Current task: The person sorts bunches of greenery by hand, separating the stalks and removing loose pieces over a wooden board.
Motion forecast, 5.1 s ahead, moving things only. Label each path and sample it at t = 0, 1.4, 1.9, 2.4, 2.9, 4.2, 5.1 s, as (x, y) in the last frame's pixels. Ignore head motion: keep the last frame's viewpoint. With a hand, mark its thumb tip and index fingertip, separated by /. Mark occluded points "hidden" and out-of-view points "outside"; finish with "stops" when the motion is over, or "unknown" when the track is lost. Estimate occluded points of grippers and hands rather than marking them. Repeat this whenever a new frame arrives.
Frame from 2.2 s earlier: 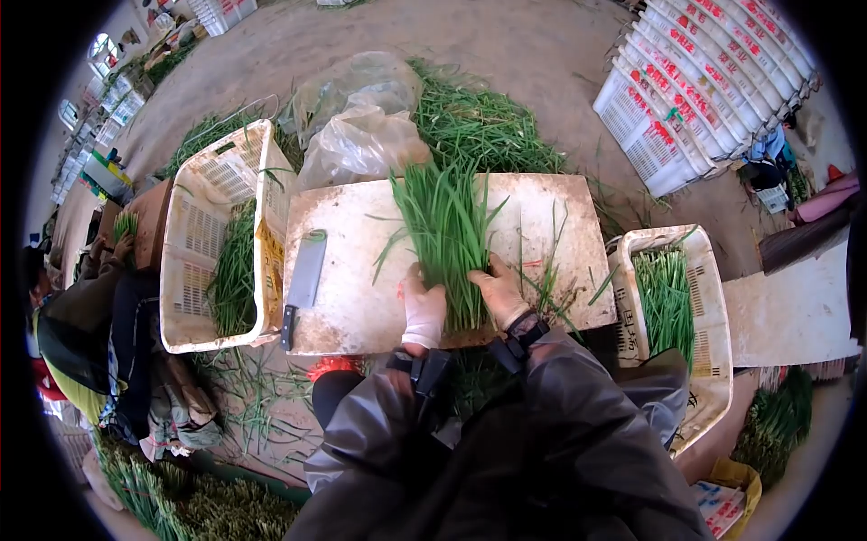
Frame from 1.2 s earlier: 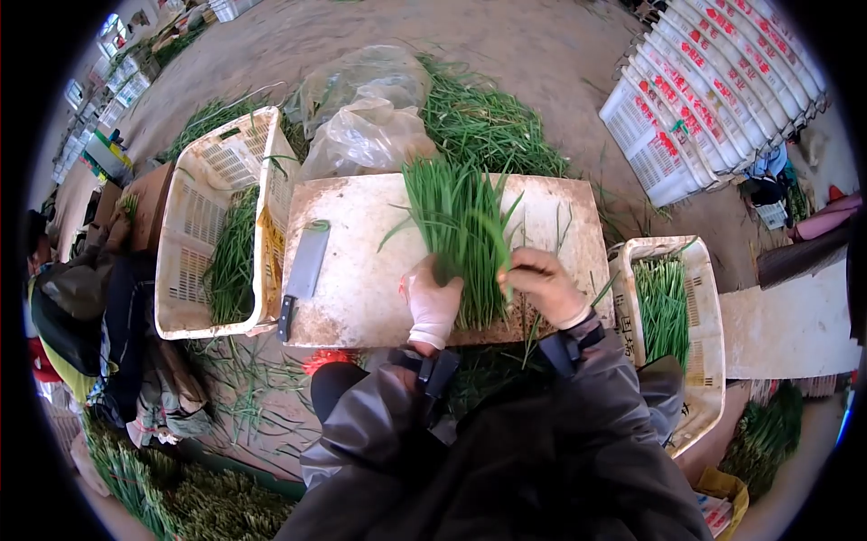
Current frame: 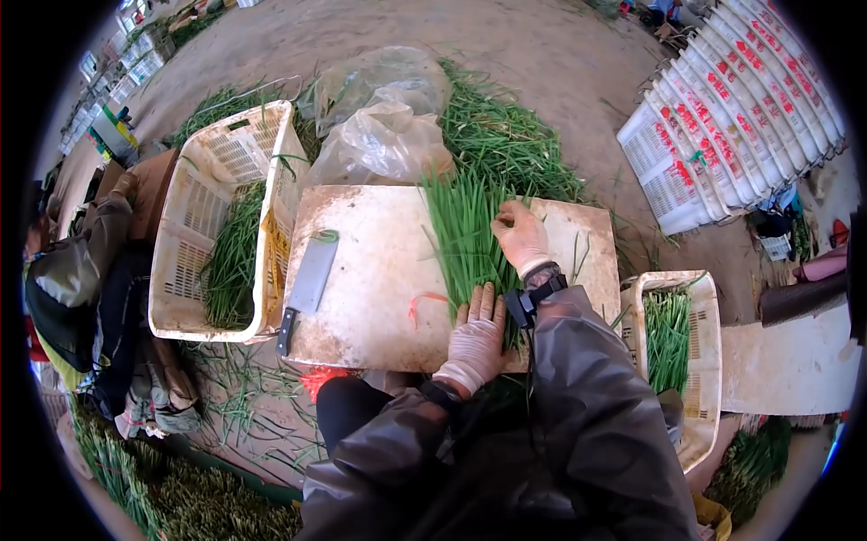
right hand: (493, 221)/(501, 209) (530, 208)/(528, 199) (479, 220)/(469, 212) (487, 211)/(493, 189) (476, 231)/(484, 202) (512, 205)/(512, 204) (479, 199)/(474, 177)

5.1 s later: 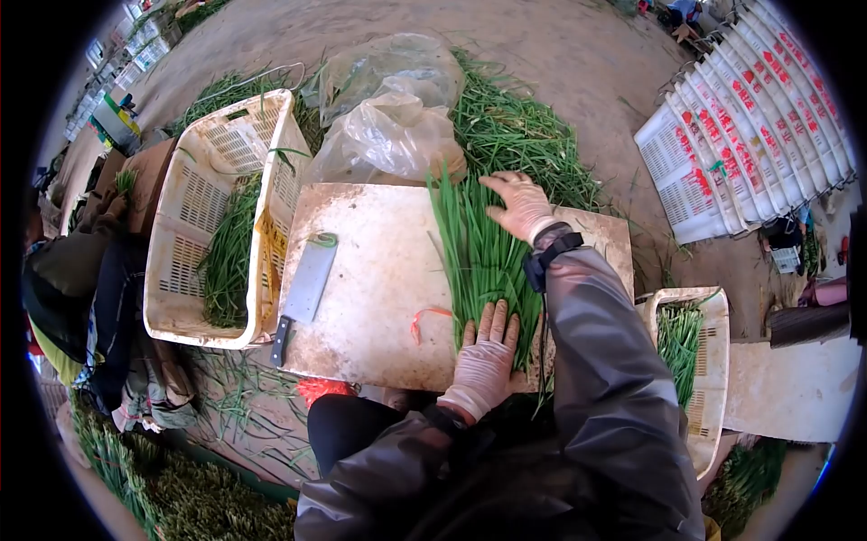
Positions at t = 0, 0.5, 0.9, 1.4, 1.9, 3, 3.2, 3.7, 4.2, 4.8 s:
right hand: (492, 206)/(488, 181) (531, 181)/(529, 160) (483, 211)/(477, 196) (483, 220)/(479, 215) (506, 183)/(506, 173) (475, 264)/(478, 215) (474, 259)/(475, 203) (471, 241)/(476, 220) (471, 235)/(474, 225) (475, 233)/(477, 228)

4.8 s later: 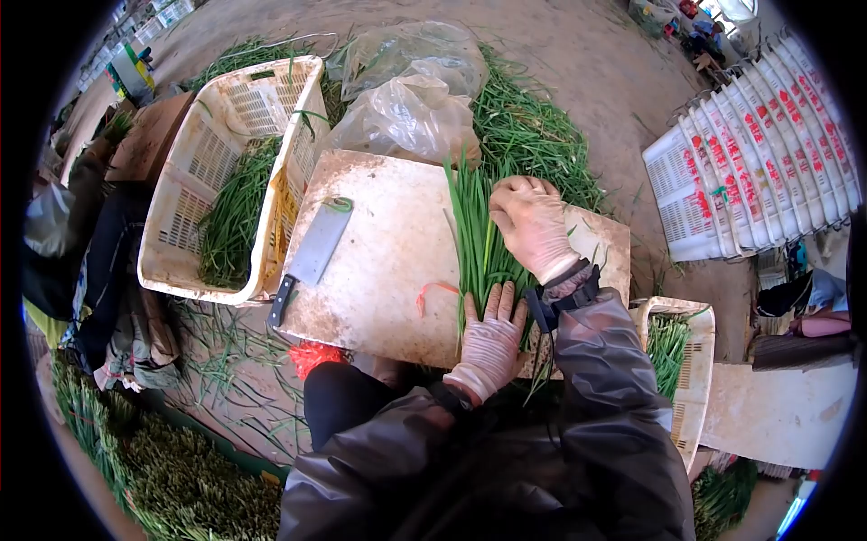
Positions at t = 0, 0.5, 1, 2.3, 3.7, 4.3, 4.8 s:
large bunch of green chives: (490, 248) (491, 253) (499, 242) (498, 274) (503, 274) (497, 271) (505, 280)
left hand: (524, 354)/(520, 300) (522, 357)/(522, 310) (519, 345)/(532, 324) (444, 288)/(439, 272) (465, 304)/(451, 288) (465, 312)/(459, 303) (463, 316)/(459, 308)
right hand: (497, 211)/(500, 207) (504, 208)/(503, 213) (416, 269)/(422, 262) (479, 332)/(479, 318) (498, 342)/(514, 342) (508, 313)/(525, 297) (485, 384)/(492, 385)

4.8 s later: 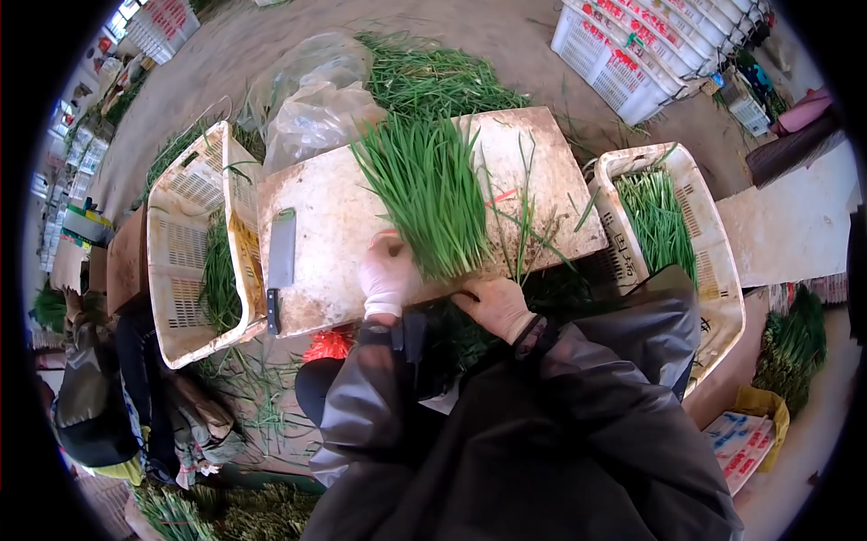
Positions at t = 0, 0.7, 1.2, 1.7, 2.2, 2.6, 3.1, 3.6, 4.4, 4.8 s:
few loose chive stalks: (523, 230) (523, 230) (528, 233) (556, 167) hidden hidden hidden hidden hidden hidden
left hand: (407, 245)/(404, 242) (416, 265)/(413, 265) (438, 236)/(401, 219) (441, 220)/(408, 198) (439, 224)/(400, 204) (434, 221)/(394, 195) (460, 236)/(414, 191) (460, 228)/(409, 194) (451, 231)/(423, 202) (439, 247)/(424, 223)
right hand: (455, 296)/(467, 295) (436, 285)/(447, 292) (514, 293)/(525, 292) (525, 214)/(521, 215) (440, 254)/(449, 250) (446, 196)/(461, 190) (486, 192)/(485, 194) (464, 177)/(474, 157) (513, 351)/(512, 344) (518, 317)/(517, 310)

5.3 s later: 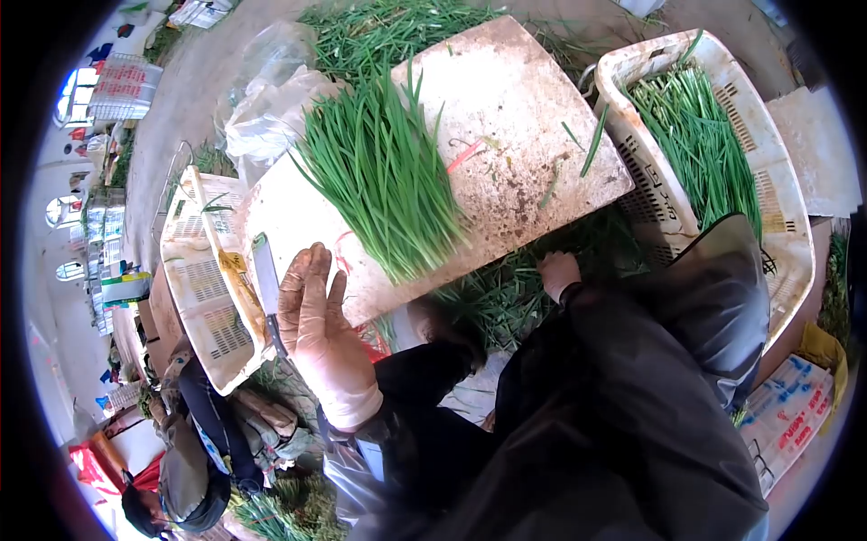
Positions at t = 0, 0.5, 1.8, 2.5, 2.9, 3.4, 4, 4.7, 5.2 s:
single chive stalk: hidden hidden (535, 419) (383, 166) hidden hidden hidden hidden hidden
handful of green chives: hidden hidden hidden hidden (809, 219) (761, 183) (745, 197) (766, 194) (744, 198)
left hand: (304, 285)/(303, 254) (344, 346)/(365, 338) (525, 416)/(532, 389) (389, 185)/(377, 165) (397, 186)/(386, 171) (447, 175)/(436, 175) (502, 192)/(498, 186) (500, 204)/(499, 195) (499, 211)/(500, 203)
right hand: (550, 273)/(548, 270) (519, 322)/(517, 315) (537, 457)/(525, 454) (606, 294)/(608, 278) (625, 290)/(629, 275) (771, 229)/(781, 221) (736, 264)/(753, 254) (782, 256)/(782, 239) (756, 268)/(768, 253)

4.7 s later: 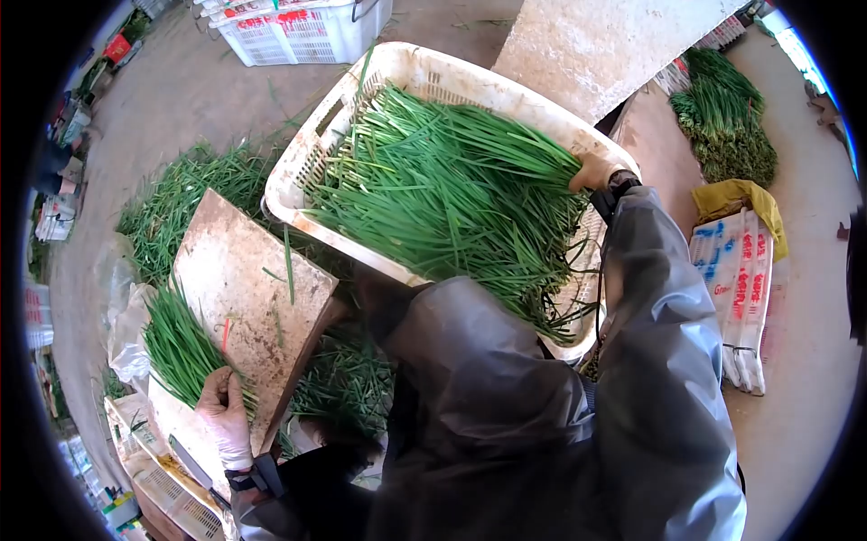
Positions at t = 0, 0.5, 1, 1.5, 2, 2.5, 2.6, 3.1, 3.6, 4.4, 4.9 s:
handful of green chives: (522, 146) (510, 164) (509, 158) (519, 147) (508, 174) (507, 179) (506, 180) hidden hidden (527, 132) (486, 168)
left hand: (233, 377)/(230, 370) (236, 381)/(235, 374) (237, 384)/(235, 379) (236, 388)/(234, 381) (234, 387)/(230, 379) (236, 389)/(231, 381) (238, 389)/(232, 380) (241, 396)/(231, 386) (236, 399)/(228, 394) (230, 401)/(222, 391) (230, 416)/(222, 406)
right hand: (575, 190)/(570, 170) (562, 217)/(570, 192) (570, 198)/(570, 193) (574, 201)/(583, 188) (548, 243)/(560, 227) (539, 244)/(543, 225) (539, 242)/(543, 225) (530, 214)/(533, 212) (514, 206)/(520, 197) (558, 219)/(567, 192) (533, 251)/(532, 222)

